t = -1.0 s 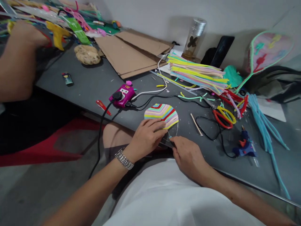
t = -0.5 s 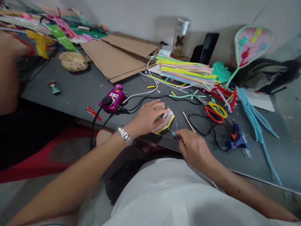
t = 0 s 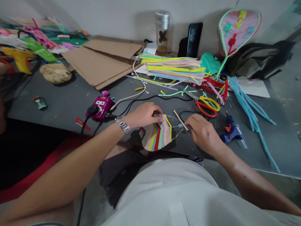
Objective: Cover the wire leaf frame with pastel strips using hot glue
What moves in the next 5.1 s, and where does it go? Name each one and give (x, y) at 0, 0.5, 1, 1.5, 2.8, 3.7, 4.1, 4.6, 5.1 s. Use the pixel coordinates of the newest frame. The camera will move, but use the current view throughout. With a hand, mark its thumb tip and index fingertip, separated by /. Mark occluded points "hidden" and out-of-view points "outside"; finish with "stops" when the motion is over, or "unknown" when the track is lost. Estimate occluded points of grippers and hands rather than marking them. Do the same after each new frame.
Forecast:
wire leaf frame with pastel stripes: (158, 134) (162, 140) (164, 140) (164, 143) (164, 144) (162, 149) (163, 148) (161, 150) (159, 150)
left hand: (163, 120)/(161, 115) (162, 121)/(158, 124) (159, 125)/(154, 127) (157, 128)/(155, 131) (156, 130)/(151, 131) (168, 140)/(165, 139) (168, 137)/(166, 134) (167, 136)/(162, 136) (163, 136)/(159, 136)
right hand: (192, 126)/(185, 129) (192, 120)/(185, 122) (170, 127)/(174, 130) (170, 134)/(172, 134) (170, 134)/(170, 134) (167, 139)/(168, 133) (167, 136)/(170, 130) (166, 140)/(170, 139) (164, 140)/(168, 139)

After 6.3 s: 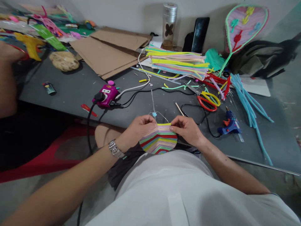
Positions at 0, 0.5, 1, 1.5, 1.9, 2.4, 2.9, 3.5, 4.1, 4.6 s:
wire leaf frame with pastel stripes: (159, 137) (158, 137) (157, 137) (157, 137) (152, 123) (153, 115) (152, 115) (152, 114) stops
left hand: (159, 126)/(154, 127) (158, 126)/(154, 127) (153, 121)/(155, 125) (156, 126)/(153, 128) (151, 112)/(150, 114) (152, 127)/(155, 128) (137, 130)/(141, 123) (138, 121)/(142, 119) stops
right hand: (169, 129)/(171, 128) (168, 124)/(170, 126) (167, 123)/(170, 125) (167, 124)/(169, 125) (160, 113)/(163, 114) (165, 123)/(162, 124) (163, 125)/(162, 125) (153, 125)/(155, 123) (155, 123)/(156, 123) (154, 122)/(156, 123)

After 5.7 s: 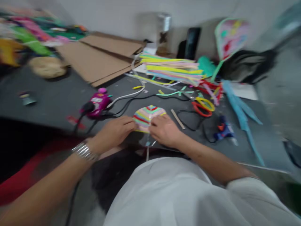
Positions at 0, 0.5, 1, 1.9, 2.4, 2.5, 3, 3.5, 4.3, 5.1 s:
blue hot glue gun: (224, 130) (224, 130) (202, 126) (159, 118) (157, 119) (157, 118) (158, 127) (155, 126) (156, 127) (160, 125)
right hand: (150, 131)/(152, 131) (215, 125)/(214, 128) unknown

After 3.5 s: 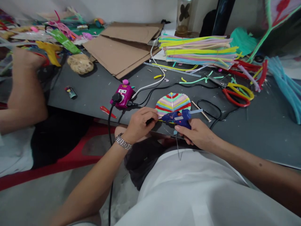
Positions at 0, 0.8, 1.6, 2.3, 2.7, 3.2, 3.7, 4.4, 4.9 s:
blue hot glue gun: (179, 117) (180, 118) (185, 115) (193, 114) (205, 109) (204, 119) (201, 123) stops
left hand: (154, 118)/(157, 121) (154, 119)/(157, 121) (154, 119)/(158, 119) (158, 117)/(158, 117) (162, 119)/(164, 120) (171, 118)/(170, 121) stops
right hand: (175, 127)/(182, 134) (176, 127)/(184, 136) (179, 125)/(184, 132) (183, 120)/(180, 121) (194, 116)/(190, 120) (197, 126)/(200, 132) (197, 131)/(207, 139) (197, 130)/(210, 138) (196, 130)/(210, 138)

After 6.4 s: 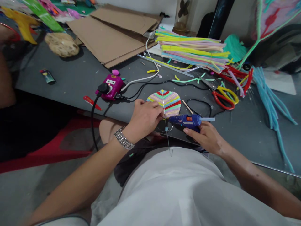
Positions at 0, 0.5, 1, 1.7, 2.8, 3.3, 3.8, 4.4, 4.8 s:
blue hot glue gun: (189, 121) (190, 121) (188, 121) (184, 122) (186, 121) (203, 105) (187, 102) stops
left hand: (160, 115)/(161, 118) (160, 115)/(161, 118) (161, 114)/(161, 118) (160, 115)/(162, 118) (160, 115)/(162, 118) (163, 118)/(162, 118) (165, 121)/(163, 116) stops
right hand: (184, 129)/(200, 138) (185, 128)/(197, 137) (185, 128)/(197, 137) (184, 130)/(188, 135) (182, 130)/(192, 136) (190, 107)/(187, 114) (178, 106)/(175, 108) stops

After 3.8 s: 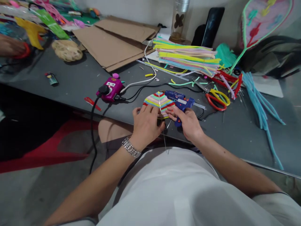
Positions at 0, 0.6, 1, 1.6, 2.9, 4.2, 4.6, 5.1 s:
blue hot glue gun: (181, 102) (181, 102) (182, 102) (182, 102) hidden (170, 110) (178, 104) (181, 103)
left hand: (162, 121)/(160, 116) (161, 121)/(162, 117) (160, 121)/(162, 117) (160, 121)/(161, 118) (161, 120)/(162, 117) (162, 120)/(162, 116) (161, 120)/(163, 117) (165, 119)/(169, 117)

